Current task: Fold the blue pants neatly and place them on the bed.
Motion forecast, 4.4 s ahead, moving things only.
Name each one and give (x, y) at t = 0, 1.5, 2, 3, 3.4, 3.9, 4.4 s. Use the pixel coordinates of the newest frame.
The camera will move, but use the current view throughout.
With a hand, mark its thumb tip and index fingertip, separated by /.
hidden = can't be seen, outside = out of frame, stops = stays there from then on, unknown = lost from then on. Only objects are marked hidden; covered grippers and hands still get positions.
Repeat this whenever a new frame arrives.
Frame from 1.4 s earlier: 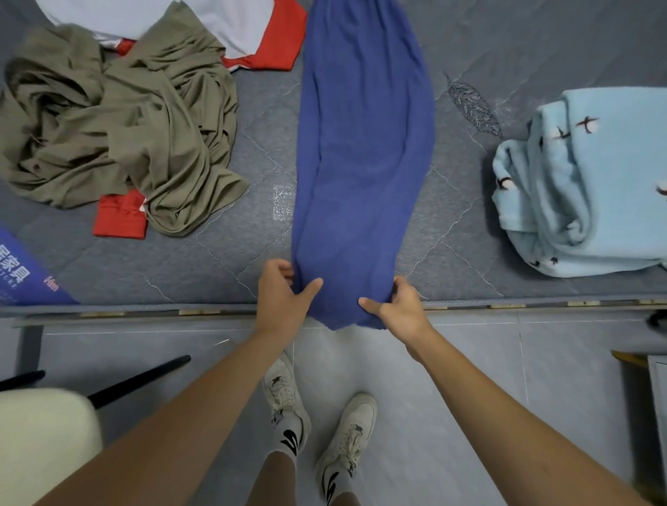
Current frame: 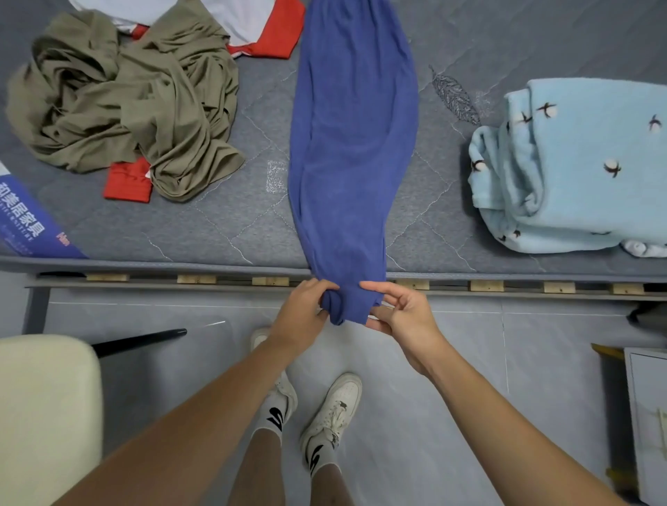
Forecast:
blue pants: (349, 151) (352, 42) (353, 36) (356, 42) (358, 50) (362, 9) (362, 30)
left hand: (323, 312)/(336, 292) (338, 19)/(330, 17) (340, 23)/(338, 7) (311, 143)/(325, 108) (316, 131)/(322, 122) (327, 9)/outside (339, 62)/(319, 34)
right hand: (370, 311)/(361, 288) (378, 26)/(381, 37) (359, 32)/(359, 11) (405, 135)/(377, 108) (405, 128)/(396, 122) (394, 24)/(398, 1) (382, 67)/(401, 34)

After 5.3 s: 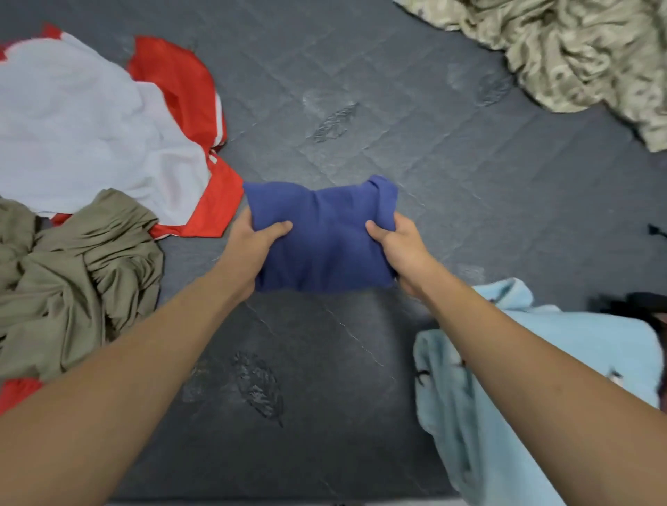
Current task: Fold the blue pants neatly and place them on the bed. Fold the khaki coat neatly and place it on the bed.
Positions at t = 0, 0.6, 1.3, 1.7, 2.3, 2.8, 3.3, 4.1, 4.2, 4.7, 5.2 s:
blue pants: (323, 237) outside outside outside outside stops
khaki hooded coat: (73, 282) (73, 282) (73, 282) (73, 282) (73, 282) (73, 282) (73, 282) (68, 309) (66, 303) (210, 324) (209, 330)
left hand: (289, 224)/(278, 201) outside/(662, 303) outside outside outside (164, 428)/(146, 345) (6, 325)/outside outside outside (136, 272)/(130, 275) (135, 281)/(142, 256)
right hand: (368, 226)/(362, 218) outside outside outside outside (306, 366)/(304, 274) (77, 299)/(75, 248) (12, 273)/(42, 271) (25, 271)/(54, 271) (218, 300)/(232, 286) (207, 276)/(217, 259)

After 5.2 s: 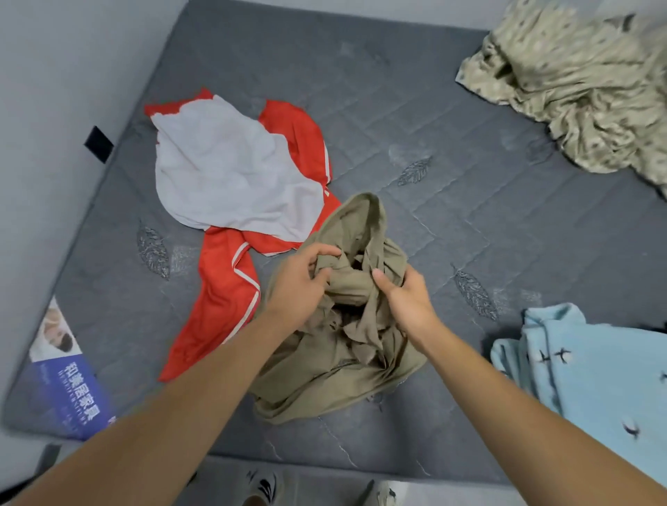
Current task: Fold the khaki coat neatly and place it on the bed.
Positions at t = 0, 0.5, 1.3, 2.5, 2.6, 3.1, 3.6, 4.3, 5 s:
khaki hooded coat: (344, 318) (378, 257) (444, 152) (428, 150) (422, 144) (409, 127) (401, 126) (446, 93) (554, 161)
left hand: (325, 273)/(340, 256) (292, 54)/(334, 32) unknown
right hand: (375, 273)/(375, 263) (546, 70)/(532, 70) unknown

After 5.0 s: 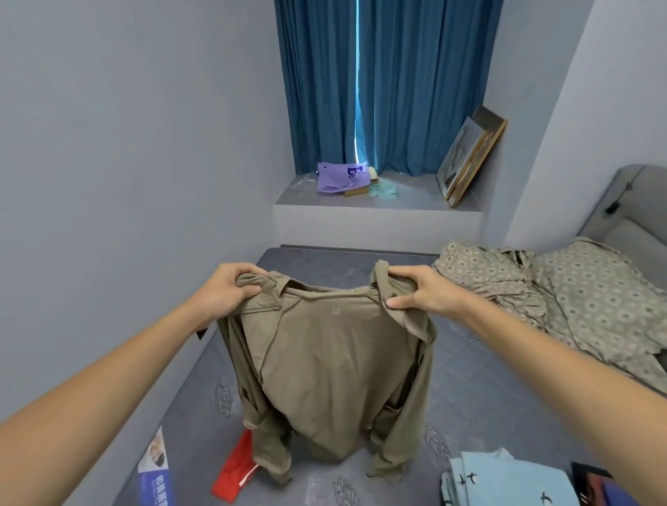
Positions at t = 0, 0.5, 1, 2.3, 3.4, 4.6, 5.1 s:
khaki hooded coat: (333, 365) (286, 360) (215, 375) (291, 375) (329, 381) (334, 394) (330, 397)
left hand: (257, 290)/(267, 280) (197, 226)/(187, 235) (112, 196)/(95, 230) (254, 332)/(264, 326) (350, 384)/(354, 372) (359, 433)/(361, 436) (363, 450)/(368, 439)
right hand: (389, 307)/(379, 277) (390, 266)/(352, 237) (351, 205)/(378, 232) (347, 336)/(337, 330) (375, 378)/(381, 362) (423, 415)/(423, 405) (374, 413)/(367, 410)

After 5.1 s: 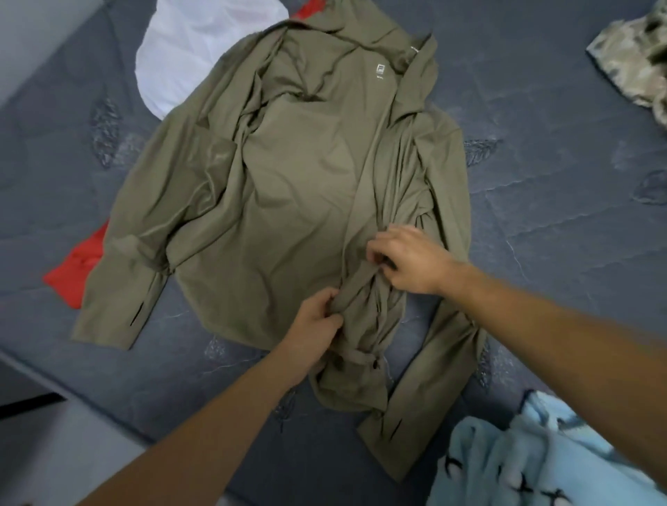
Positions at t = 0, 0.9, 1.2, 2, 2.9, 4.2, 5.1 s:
khaki hooded coat: (302, 203) (295, 213) (295, 213) (278, 226) (279, 253) (291, 253) (269, 218)
left hand: (333, 322)/(351, 310) (254, 300)/(250, 306) (212, 320)/(186, 315) (171, 316)/(177, 303) (170, 349)/(148, 333) (256, 393)/(246, 388) (132, 227)/(118, 223)
right hand: (383, 265)/(370, 254) (336, 191)/(334, 171) (350, 276)/(379, 235) (328, 410)/(324, 415) (368, 485)/(361, 461) (300, 420)/(321, 377) (195, 252)/(195, 234)

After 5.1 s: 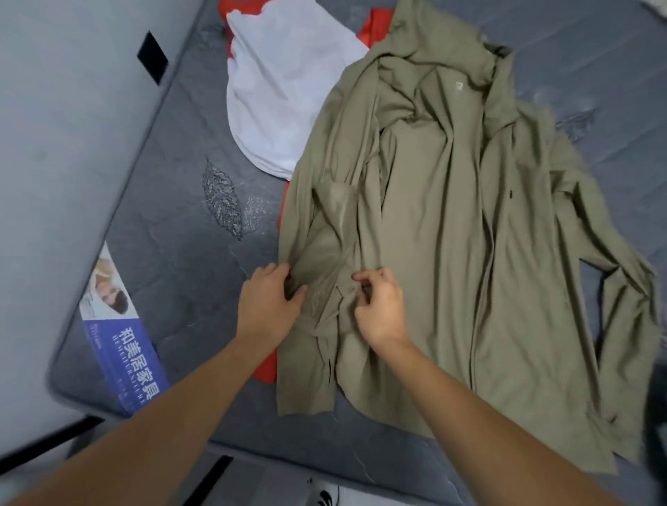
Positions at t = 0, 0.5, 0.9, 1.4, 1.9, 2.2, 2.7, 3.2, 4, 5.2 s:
khaki hooded coat: (443, 245) (452, 249) (459, 252) (460, 249) (469, 251) (479, 261) (474, 266) (471, 252) (500, 242) (531, 223)
left hand: (304, 288)/(291, 288) (306, 296)/(296, 304) (357, 332)/(364, 307) (374, 328)/(375, 319) (344, 345)/(358, 313) (295, 394)/(324, 373) (348, 418)/(350, 389) (413, 393)/(408, 348) (613, 276)/(580, 233) (645, 223)/(629, 186)
right hand: (366, 296)/(356, 278) (390, 319)/(388, 303) (372, 304)/(377, 284) (352, 289)/(378, 280) (437, 292)/(433, 296) (484, 385)/(482, 383) (437, 392)/(437, 347) (438, 332)/(440, 292) (620, 273)/(642, 229) outside

